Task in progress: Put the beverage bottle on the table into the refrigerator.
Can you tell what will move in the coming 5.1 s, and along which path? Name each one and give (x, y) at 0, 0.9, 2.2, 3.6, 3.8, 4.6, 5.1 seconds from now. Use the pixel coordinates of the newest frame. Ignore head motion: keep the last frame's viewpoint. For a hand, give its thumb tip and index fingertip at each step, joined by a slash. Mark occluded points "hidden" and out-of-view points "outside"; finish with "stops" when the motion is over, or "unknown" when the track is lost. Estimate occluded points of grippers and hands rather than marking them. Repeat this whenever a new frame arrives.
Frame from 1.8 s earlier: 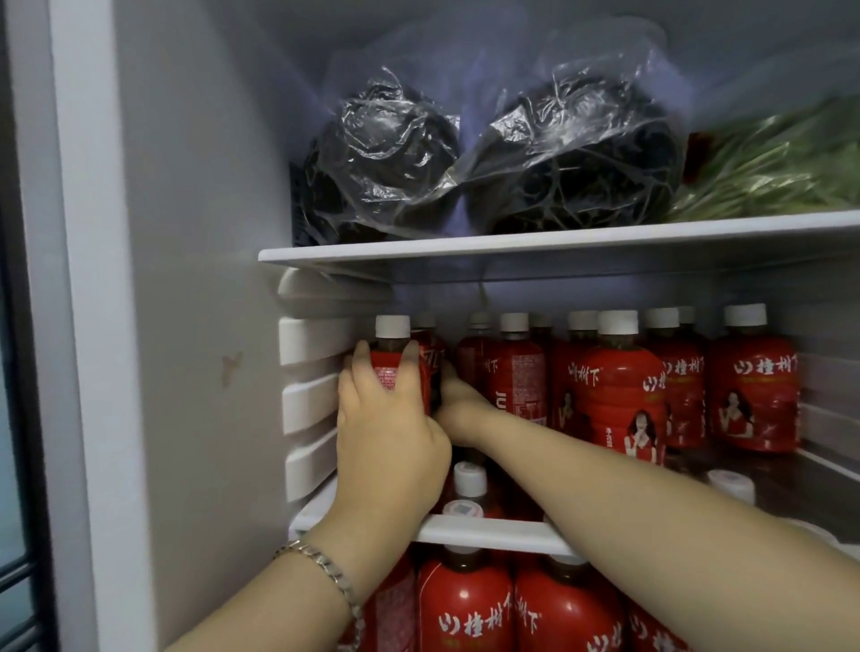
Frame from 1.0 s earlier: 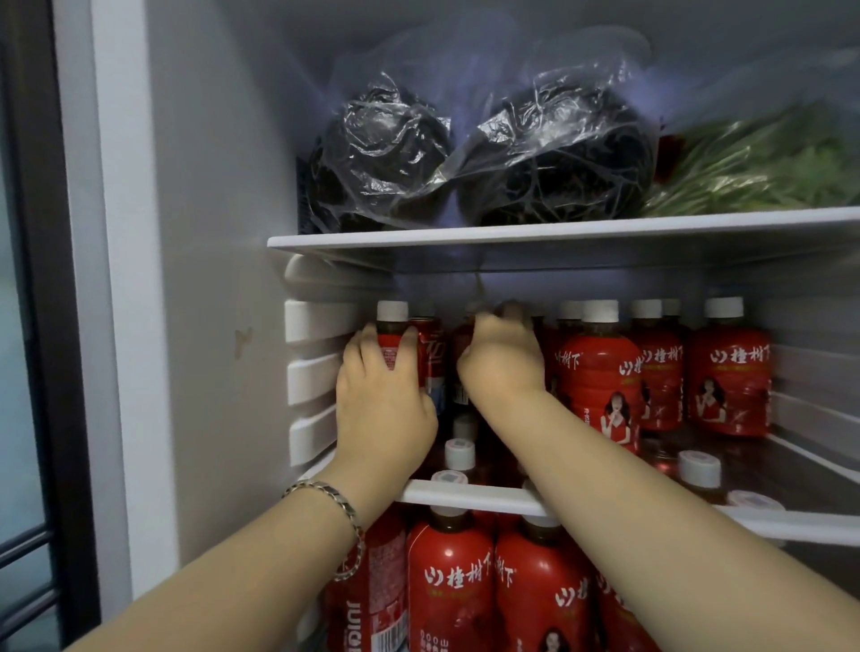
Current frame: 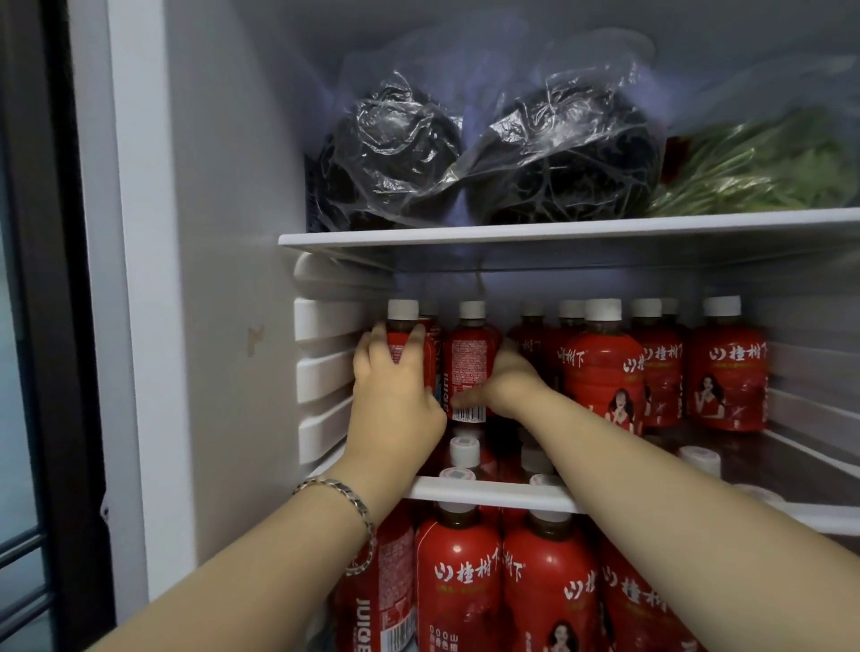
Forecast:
red juice bottle with white cap: (603, 376) (483, 382) (473, 378) (470, 380) (470, 378) (479, 374) (479, 374)
red juice bottle with white cap: (563, 358) (563, 358) (537, 368) hidden hidden hidden hidden
red juice bottle with white cap: (657, 368) (657, 368) (657, 368) (540, 381) (538, 380) (547, 381) (553, 386)
red juice bottle with white cap: hidden (603, 346) (603, 346) (603, 346) (603, 346) (595, 357) (676, 402)
left hand: (420, 378)/(414, 306) (430, 354)/(418, 323) (489, 386)/(467, 316) (487, 389)/(465, 321) (491, 381)/(478, 326) (560, 396)/(544, 331) (557, 356)/(540, 306)
right hand: (448, 406)/(497, 347) (458, 404)/(494, 339) (507, 400)/(550, 341) (510, 392)/(576, 315) (524, 435)/(577, 326) (560, 353)/(562, 329) (609, 403)/(629, 311)

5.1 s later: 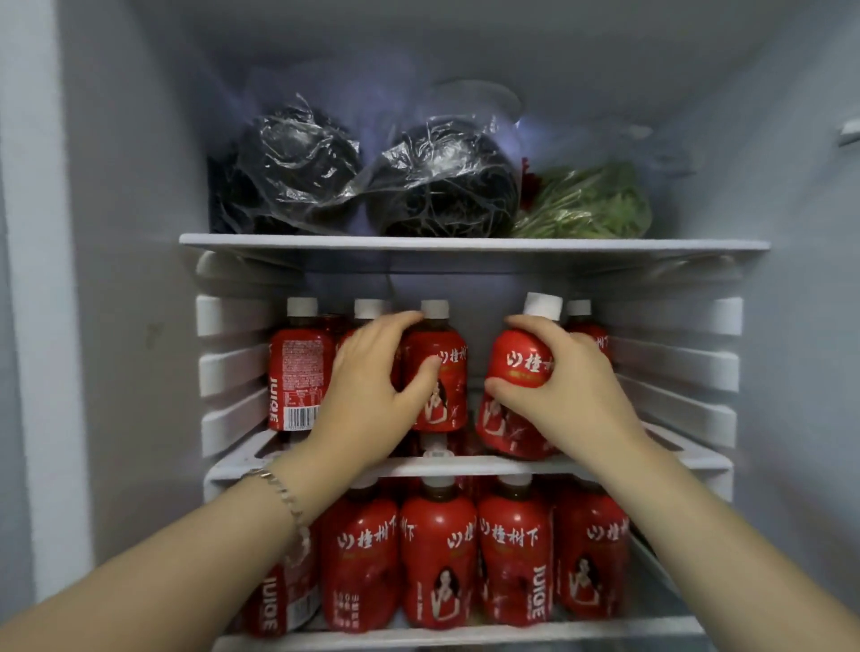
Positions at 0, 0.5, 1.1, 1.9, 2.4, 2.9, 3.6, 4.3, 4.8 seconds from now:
red juice bottle with white cap: (524, 380) (336, 385) (263, 387) (269, 381) stops
red juice bottle with white cap: (587, 341) (587, 341) (587, 341) (540, 381) (462, 387) (446, 384) (377, 376) (358, 382) (360, 380)
red juice bottle with white cap: (532, 345) (532, 345) (532, 345) (538, 352) (541, 355) (543, 352) (488, 382) (438, 385) (435, 382)
left hand: (438, 347)/(427, 306) (372, 393)/(342, 304) (335, 413)/(335, 331) (515, 391)/(478, 301) (501, 380)/(434, 295) (486, 381)/(420, 295) (400, 393)/(384, 337) (371, 400)/(345, 324) (371, 390)/(346, 313)
right hand: (479, 384)/(496, 310) (384, 446)/(363, 350) (519, 374)/(504, 341) (513, 328)/(503, 316) (533, 345)/(525, 313) (527, 341)/(522, 323) (450, 380)/(441, 312) (400, 342)/(448, 305) (396, 356)/(456, 323)

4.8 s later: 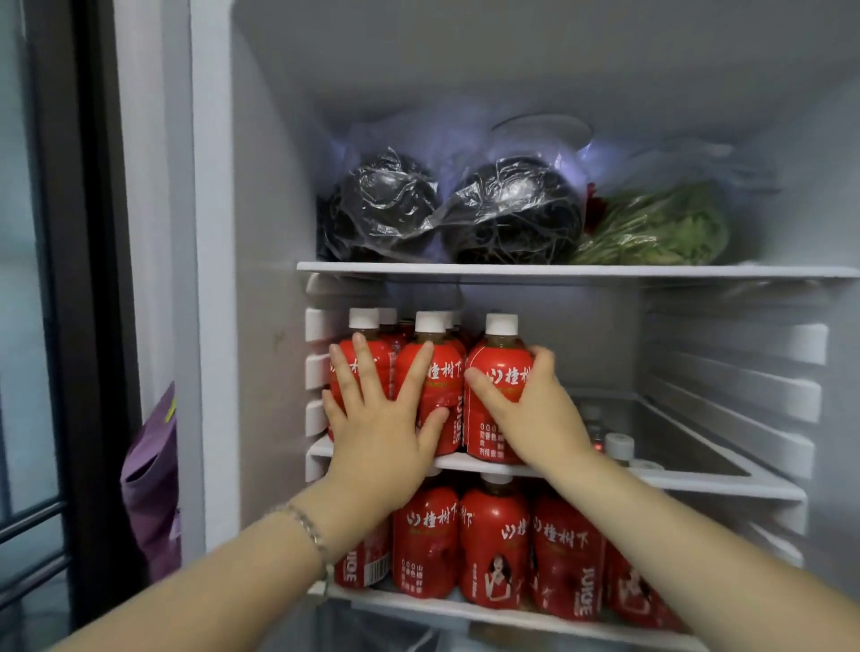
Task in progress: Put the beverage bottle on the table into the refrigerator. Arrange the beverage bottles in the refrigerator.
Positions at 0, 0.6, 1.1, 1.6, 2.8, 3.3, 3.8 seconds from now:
red juice bottle with white cap: (431, 386) (410, 373) (410, 373) (410, 373) (410, 373) hidden hidden
red juice bottle with white cap: (500, 393) (476, 377) (476, 377) (476, 377) (476, 377) hidden hidden
gray refrigerator door with magnets: hidden outside outside outside (748, 493) (588, 375) (568, 380)
left hand: (441, 397)/(422, 329) outside unknown
right hand: (464, 368)/(521, 339) outside unknown

